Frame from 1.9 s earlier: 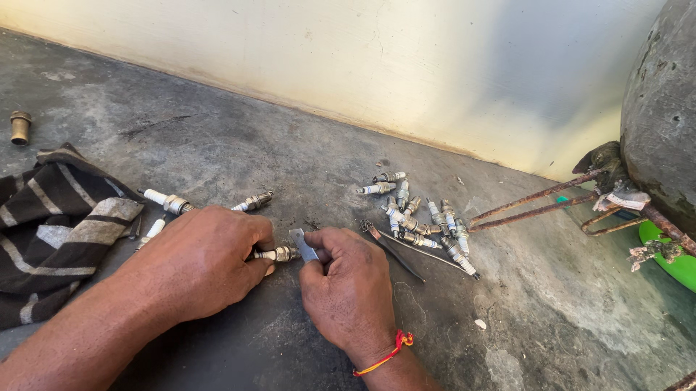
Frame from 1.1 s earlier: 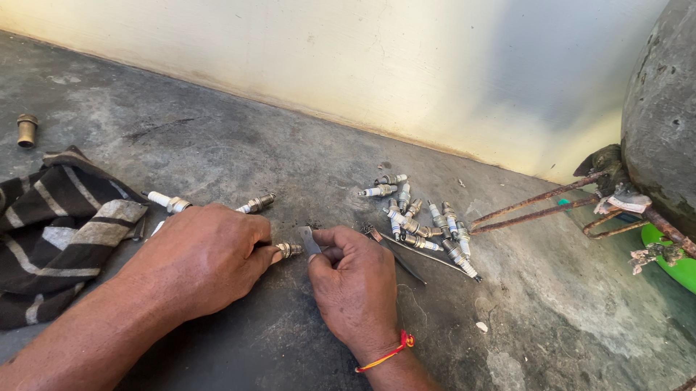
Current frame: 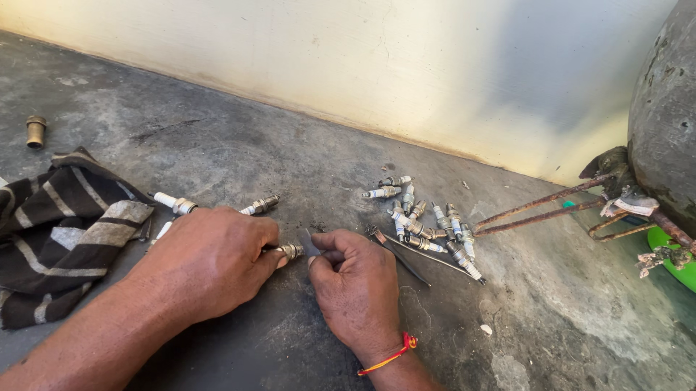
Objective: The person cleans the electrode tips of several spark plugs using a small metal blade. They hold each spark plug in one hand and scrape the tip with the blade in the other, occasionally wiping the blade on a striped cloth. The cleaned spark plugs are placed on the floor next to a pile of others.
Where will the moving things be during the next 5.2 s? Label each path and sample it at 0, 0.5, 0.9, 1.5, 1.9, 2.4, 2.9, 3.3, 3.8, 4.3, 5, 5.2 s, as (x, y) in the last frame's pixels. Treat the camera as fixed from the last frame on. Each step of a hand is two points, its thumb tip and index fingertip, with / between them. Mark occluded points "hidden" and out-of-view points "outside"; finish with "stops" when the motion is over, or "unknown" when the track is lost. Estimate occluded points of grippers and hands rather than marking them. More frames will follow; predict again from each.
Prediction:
left hand: (281, 263)/(256, 262) (286, 269)/(265, 254) (286, 256)/(259, 257) (282, 258)/(260, 249) (287, 253)/(258, 258) (287, 263)/(264, 255) (281, 267)/(261, 257) (289, 271)/(267, 258) (287, 265)/(266, 253) (281, 262)/(258, 259) stops

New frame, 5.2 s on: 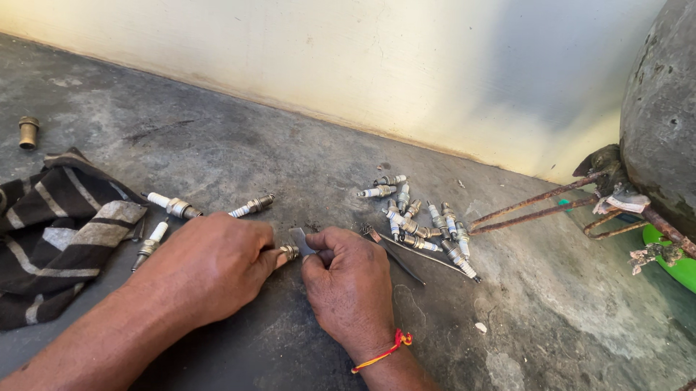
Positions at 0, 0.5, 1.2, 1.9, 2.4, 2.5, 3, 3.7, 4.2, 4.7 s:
spark plug: (284, 252) (278, 255) (279, 258) (278, 257) (276, 256) (280, 255) (284, 253) (279, 259) (283, 257) (287, 267)
small metal blade: (302, 242) (303, 244) (303, 244) (302, 245) (301, 245) (302, 245) (302, 245) (303, 246) (329, 235) (336, 251)
left hand: (284, 262)/(256, 260) (282, 266)/(257, 255) (284, 270)/(263, 253) (280, 271)/(249, 264) (280, 268)/(251, 255) (282, 265)/(253, 260) (283, 259)/(255, 256) (275, 273)/(246, 267) (278, 251)/(248, 261) (295, 255)/(291, 246)
right hand: (312, 255)/(310, 240) (311, 255)/(310, 242) (312, 257)/(310, 242) (310, 257)/(308, 242) (309, 255)/(308, 242) (309, 255)/(308, 242) (313, 259)/(311, 244) (311, 259)/(311, 246) (337, 245)/(335, 231) (342, 233)/(344, 216)

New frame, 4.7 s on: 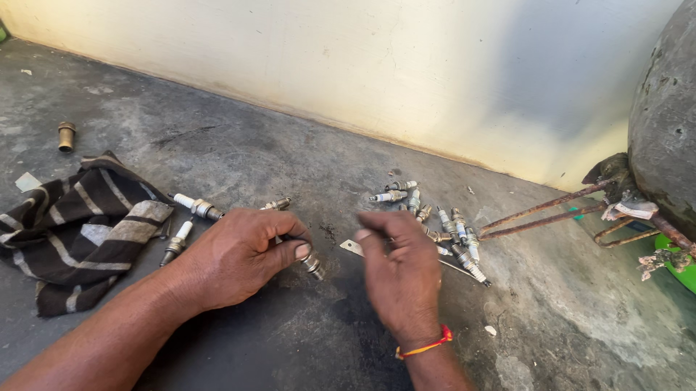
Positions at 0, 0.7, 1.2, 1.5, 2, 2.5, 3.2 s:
spark plug: (308, 262) (344, 226) (338, 222) (322, 223) (308, 239) (292, 257) (292, 254)
dark striped cloth: (89, 231) (89, 231) (118, 190) (144, 192) (279, 266) (258, 282) (252, 283)
left hand: (315, 250)/(311, 243) (246, 185)/(243, 176) (141, 219)/(118, 219) (98, 138)/(134, 166) (288, 264)/(280, 236) (264, 229)/(266, 254) (250, 214)/(266, 240)
right hand: (359, 231)/(361, 215) (341, 226)/(345, 219) (352, 228)/(354, 224) (343, 226)/(338, 224) (324, 247)/(308, 240) (287, 263)/(288, 254) (289, 266)/(289, 246)

